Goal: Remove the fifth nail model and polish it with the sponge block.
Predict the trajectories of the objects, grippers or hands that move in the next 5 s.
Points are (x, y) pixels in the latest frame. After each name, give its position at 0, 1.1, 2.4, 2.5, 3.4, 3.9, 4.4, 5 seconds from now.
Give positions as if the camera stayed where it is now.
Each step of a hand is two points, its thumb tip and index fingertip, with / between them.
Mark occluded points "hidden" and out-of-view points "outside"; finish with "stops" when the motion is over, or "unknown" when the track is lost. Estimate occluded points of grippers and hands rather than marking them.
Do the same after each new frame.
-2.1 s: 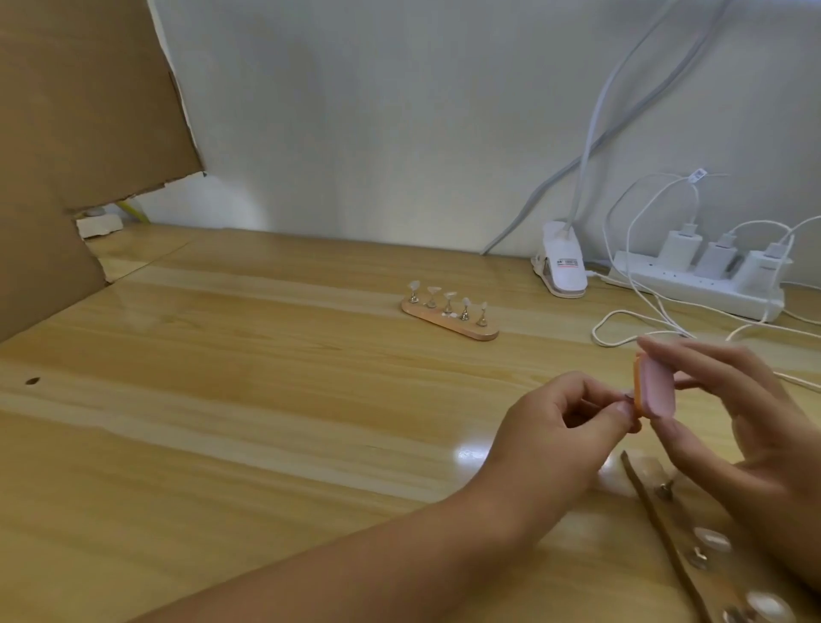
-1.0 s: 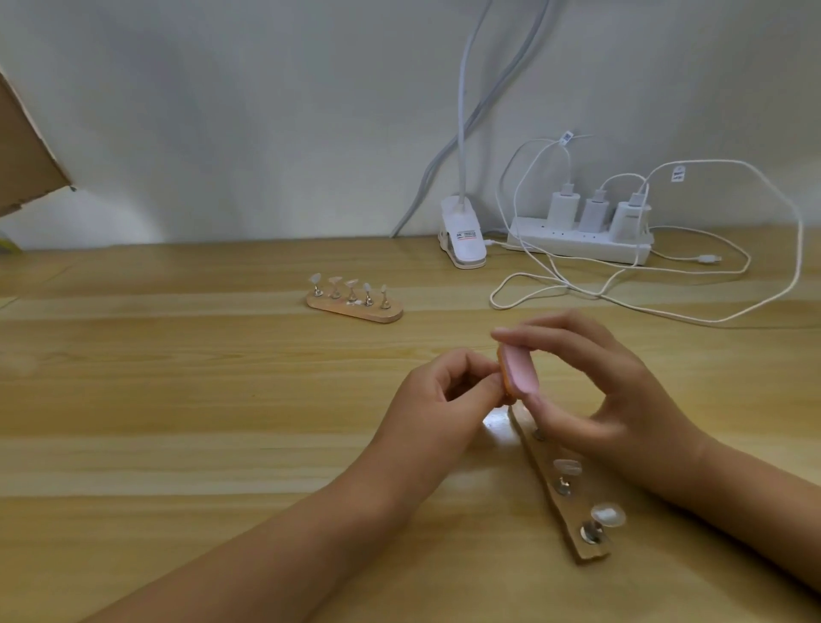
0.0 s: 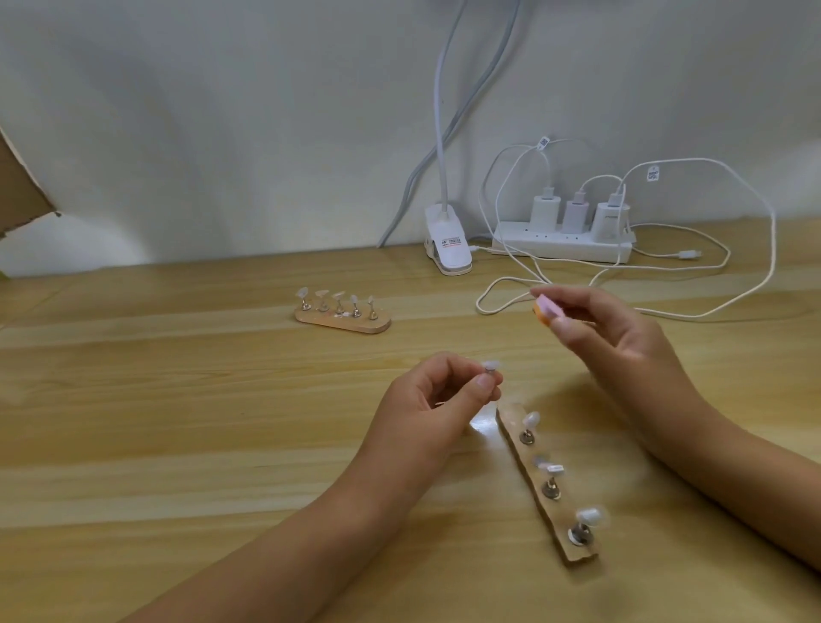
pink and orange sponge block: (546, 310) (518, 357) (506, 374) (508, 367) (519, 349) (526, 341) (529, 335) (515, 355)
right hand: (536, 322)/(530, 293) (511, 378)/(499, 332) (506, 398)/(491, 347) (508, 400)/(491, 346) (509, 376)/(502, 326) (511, 367)/(508, 323) (514, 358)/(514, 316) (512, 375)/(494, 342)

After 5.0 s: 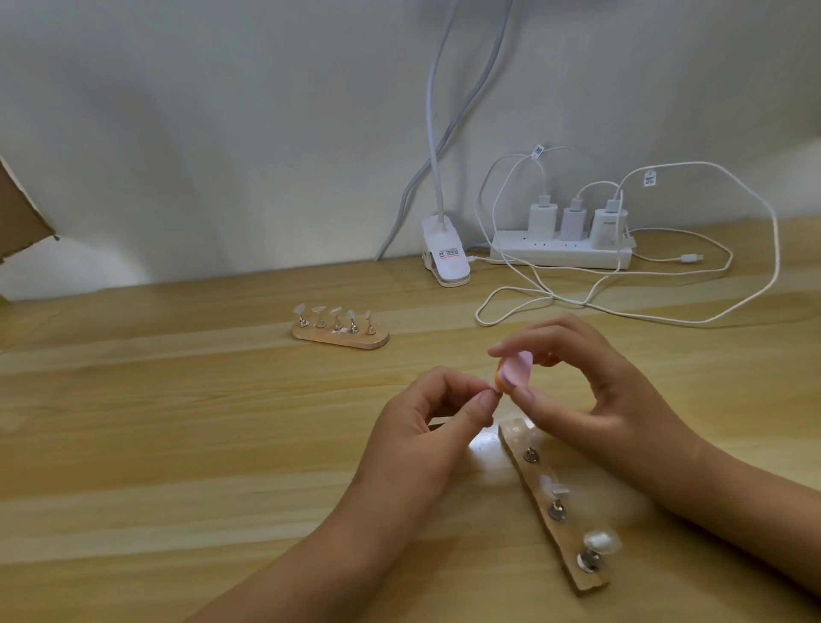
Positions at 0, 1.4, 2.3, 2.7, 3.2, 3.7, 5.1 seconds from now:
pink and orange sponge block: (514, 371) (516, 379) (511, 385) (521, 379) (506, 380) (516, 365) (551, 322)
nail model on metal peg: hidden (511, 405) (507, 397) (506, 394) (497, 388) (488, 382) (541, 452)
left hand: (499, 395)/(504, 404) (507, 413)/(511, 419) (508, 409)/(510, 412) (503, 404)/(501, 410) (496, 398)/(499, 401) (493, 394)/(494, 401) (554, 461)/(546, 456)
right hand: (512, 392)/(492, 358) (518, 399)/(484, 367) (514, 403)/(479, 368) (521, 393)/(492, 361) (499, 393)/(486, 359) (508, 379)/(499, 353) (561, 324)/(548, 307)

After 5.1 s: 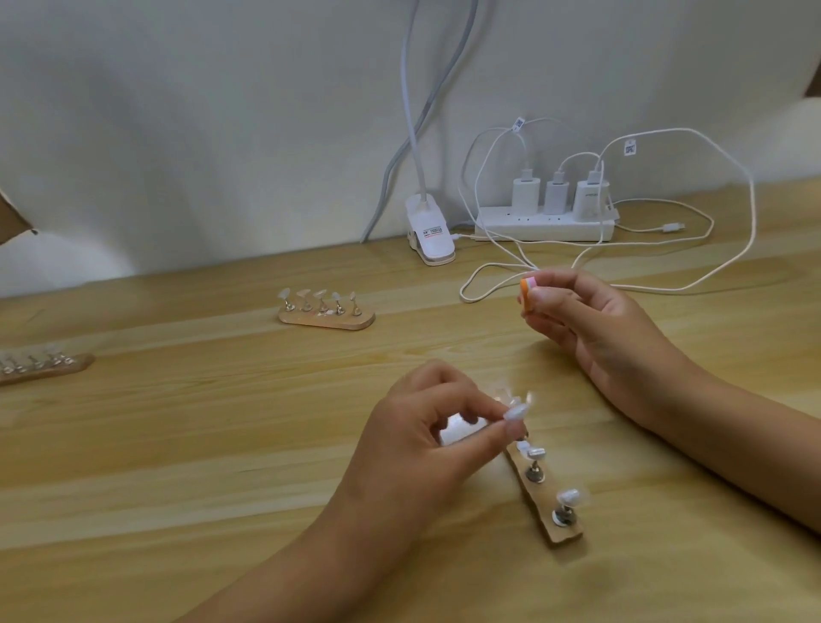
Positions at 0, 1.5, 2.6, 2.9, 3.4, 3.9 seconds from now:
pink and orange sponge block: (527, 293) (478, 357) (472, 351) (470, 349) (466, 362) (475, 345)
nail model on metal peg: (516, 416) (527, 438) stops
left hand: (528, 424)/(520, 420) (471, 374)/(472, 376) unknown
right hand: (536, 293)/(525, 279) (472, 372)/(451, 346) unknown

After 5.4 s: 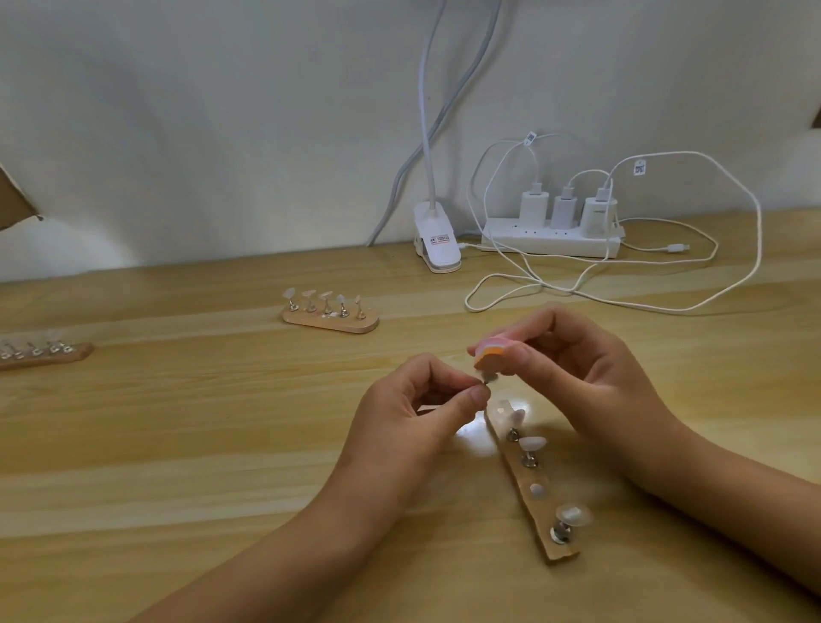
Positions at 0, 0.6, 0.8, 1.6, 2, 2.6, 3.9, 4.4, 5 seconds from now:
nail model on metal peg: (488, 378) (484, 379) (482, 375) (473, 367) (470, 366) (470, 364) (478, 370) stops
left hand: (485, 393)/(479, 398) (484, 394)/(477, 396) (480, 391)/(477, 395) (475, 383)/(469, 387) (472, 381)/(466, 385) (472, 378)/(466, 383) (478, 386)/(473, 388) stops
right hand: (495, 347)/(496, 352) (504, 345)/(497, 355) (500, 347)/(493, 354) (501, 347)/(498, 348) (501, 347)/(499, 344) (486, 361)/(489, 339) (504, 356)/(488, 346) (499, 353)/(490, 347) (488, 360)/(488, 351)

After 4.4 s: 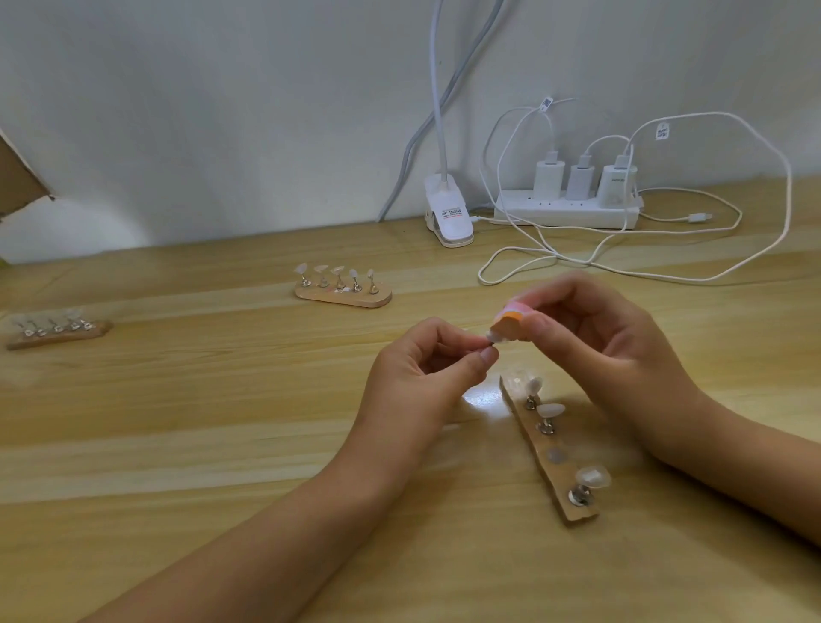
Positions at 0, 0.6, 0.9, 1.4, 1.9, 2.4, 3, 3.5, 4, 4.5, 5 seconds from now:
nail model on metal peg: (494, 339) (499, 339) (498, 344) (493, 338) (491, 336) (491, 332) (481, 330) (486, 337) (491, 352) (496, 368) (492, 356)
left hand: (494, 356)/(491, 357) (493, 356)/(490, 358) (496, 358)/(491, 360) (492, 353)/(491, 354) (492, 352)/(486, 354) (492, 347)/(494, 346) (488, 346)/(495, 339) (505, 345)/(511, 339) (496, 357)/(510, 367) (497, 361)/(503, 388) (491, 351)/(498, 373)
right hand: (517, 321)/(508, 316) (506, 327)/(506, 320) (506, 327)/(498, 327) (521, 318)/(508, 319) (518, 316)/(512, 327) (543, 291)/(500, 281) (515, 336)/(518, 277) (503, 350)/(493, 287) (501, 355)/(493, 295) (508, 355)/(495, 304) (497, 348)/(497, 299)

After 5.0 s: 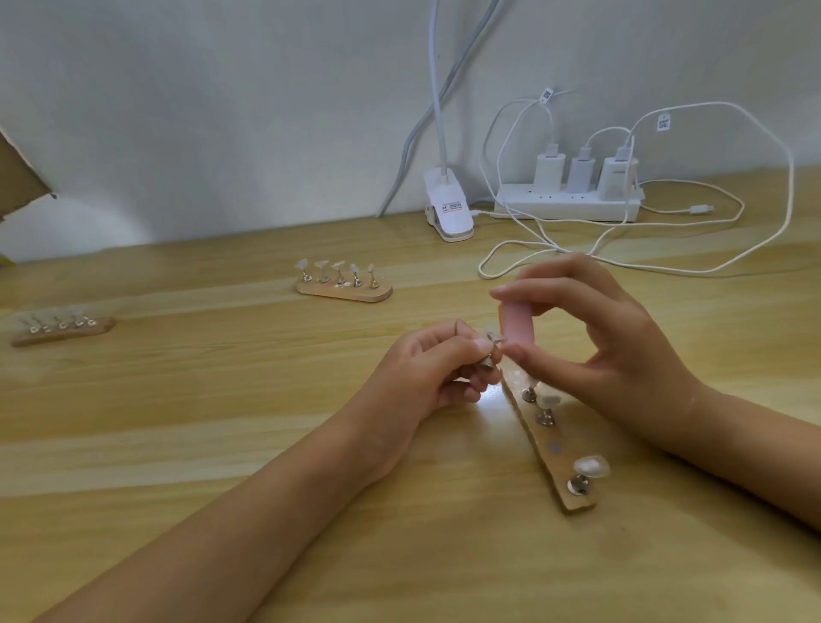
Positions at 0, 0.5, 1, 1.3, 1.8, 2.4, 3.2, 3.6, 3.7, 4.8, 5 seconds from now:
pink and orange sponge block: (517, 324) (541, 276) (545, 276) (541, 274) (547, 269) (522, 317) (508, 320) (515, 319) (519, 320) (509, 323) (512, 324)
nail model on metal peg: (491, 348) (583, 430) (548, 431) stops
large nail model on metal peg: (586, 474) (586, 474) (586, 474) (586, 474) (590, 478) (506, 334) (504, 337) hidden hidden (506, 336) (503, 332)
left hand: (490, 343)/(497, 365) (573, 417)/(566, 420) (538, 423)/(531, 431) (541, 444)/(556, 444) (578, 462)/(575, 455) (501, 350)/(513, 347) (504, 351)/(513, 355) (510, 352)/(517, 360) (513, 351)/(518, 360) (504, 348)/(513, 352) (503, 346)/(509, 353)
right hand: (496, 341)/(497, 292) (551, 275)/(531, 264) (561, 266)/(531, 267) (553, 271)/(531, 259) (559, 270)/(539, 251) (515, 330)/(521, 299) (512, 330)/(511, 309) (501, 335)/(516, 311) (503, 337)/(513, 311) (505, 323)/(511, 314) (507, 327)/(511, 312)

